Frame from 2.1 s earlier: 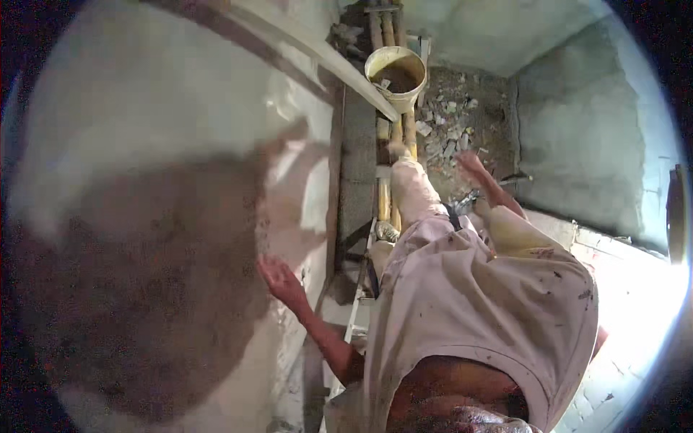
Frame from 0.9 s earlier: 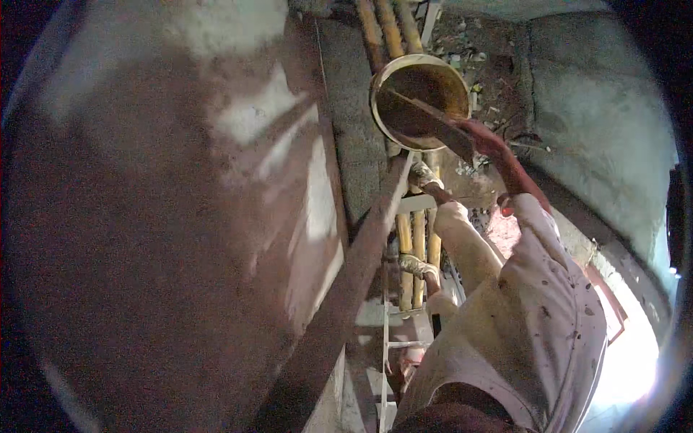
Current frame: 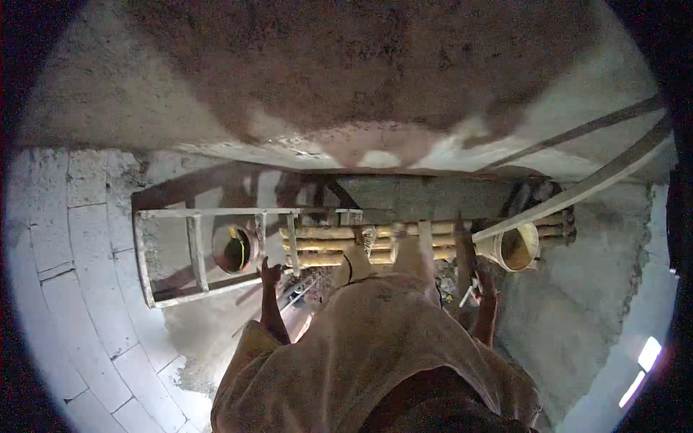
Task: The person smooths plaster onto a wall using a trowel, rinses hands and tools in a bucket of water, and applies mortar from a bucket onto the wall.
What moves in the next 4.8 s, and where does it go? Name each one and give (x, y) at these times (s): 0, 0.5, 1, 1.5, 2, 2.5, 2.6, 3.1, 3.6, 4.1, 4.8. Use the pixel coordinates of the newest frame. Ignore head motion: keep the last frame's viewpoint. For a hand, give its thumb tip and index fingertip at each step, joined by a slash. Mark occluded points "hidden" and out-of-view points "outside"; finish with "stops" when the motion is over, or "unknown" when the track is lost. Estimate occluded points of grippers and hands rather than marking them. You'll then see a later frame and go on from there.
rectangular plastering trowel: (466, 258) (499, 186) (552, 101) (495, 77) (454, 107) (442, 82) (440, 104) (432, 78) (431, 60) (414, 59) (424, 97)
left hand: (292, 262)/(281, 252) (281, 264)/(282, 260) (191, 232)/(179, 228) (196, 213)/(186, 217) (197, 207)/(189, 209) (198, 208)/(193, 208) (199, 207)/(195, 208) (201, 211)/(196, 206) (196, 216)/(196, 213) (198, 205)/(188, 206) (196, 210)/(185, 210)
right hand: (487, 275)/(487, 273) (508, 253)/(524, 222) (523, 95)/(568, 106) (477, 61)/(533, 72) (434, 115)/(458, 121) (421, 101)/(443, 107) (420, 118)/(442, 123) (410, 104)/(434, 111) (405, 89)/(429, 96) (389, 91)/(413, 94) (401, 111)/(424, 118)

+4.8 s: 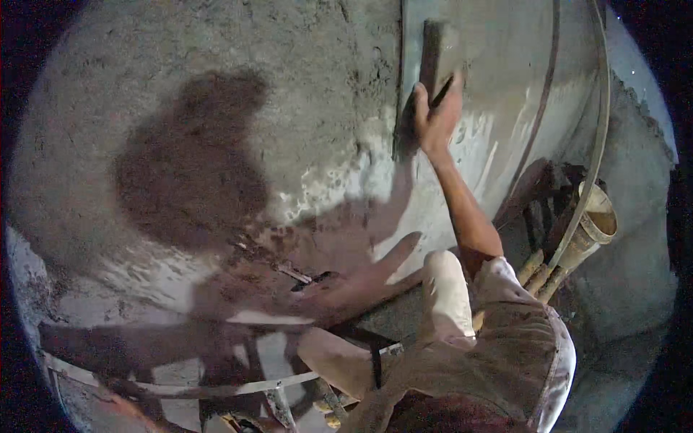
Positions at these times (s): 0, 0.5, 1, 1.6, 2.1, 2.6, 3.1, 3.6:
rectangular plastering trowel: (429, 67) (432, 101) (395, 84) (341, 87) (407, 95) (361, 129) (314, 134) (290, 164)
left hand: (118, 383)/(103, 381) (133, 368)/(110, 362) (124, 372)/(105, 369) (117, 355)/(105, 353) (117, 376)/(99, 372) (120, 380)/(103, 376) (114, 379)/(98, 379) (103, 380)/(100, 403)
right hand: (418, 80)/(456, 62) (420, 121)/(454, 110) (397, 110)/(429, 88) (387, 114)/(412, 91) (404, 117)/(434, 98) (364, 157)/(374, 124) (337, 161)/(351, 128) (306, 171)/(291, 141)

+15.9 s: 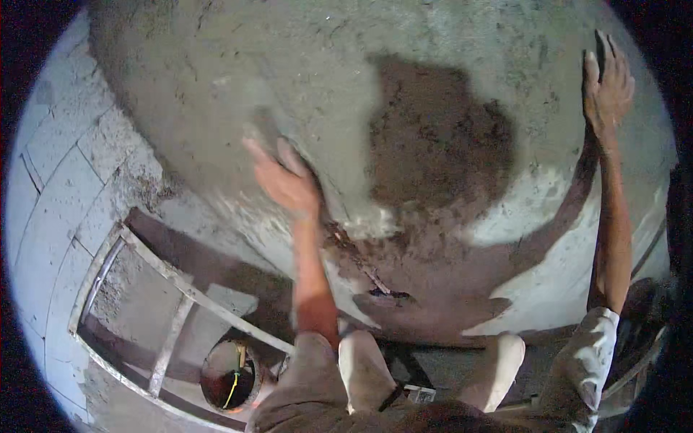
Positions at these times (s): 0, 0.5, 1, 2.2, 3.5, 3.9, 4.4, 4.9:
rectangular plastering trowel: (276, 143) (368, 185) (365, 180) (429, 23) (467, 7) (434, 42) (424, 84) (453, 118)
left hand: (290, 138)/(249, 135) (382, 199)/(351, 184) (400, 201)/(353, 191) (182, 311)/(173, 302) (186, 309)/(177, 292) (185, 311)/(181, 295) unknown

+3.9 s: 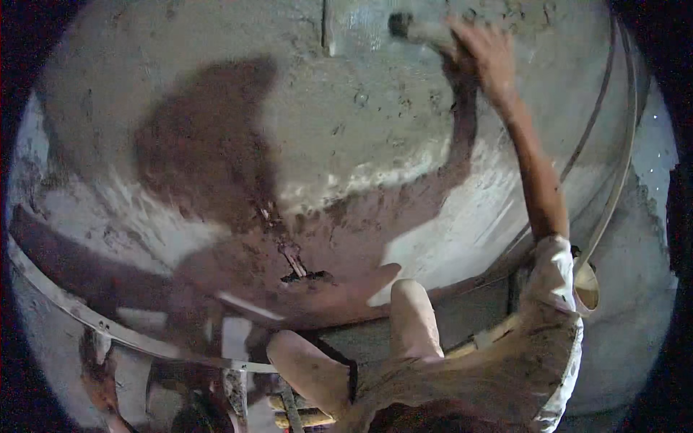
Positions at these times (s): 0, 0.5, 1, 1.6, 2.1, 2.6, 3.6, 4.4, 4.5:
rectangular plastering trowel: (424, 32) (399, 62) (413, 95) (440, 69) (415, 92) (263, 140) outside (276, 75) (426, 11)
right hand: (438, 38)/(427, 14) (414, 73)/(398, 54) (423, 106)/(408, 86) (449, 69)/(449, 47) (428, 111)/(427, 83) (277, 128)/(249, 113) outside (271, 72)/(255, 50) (422, 30)/(446, 10)

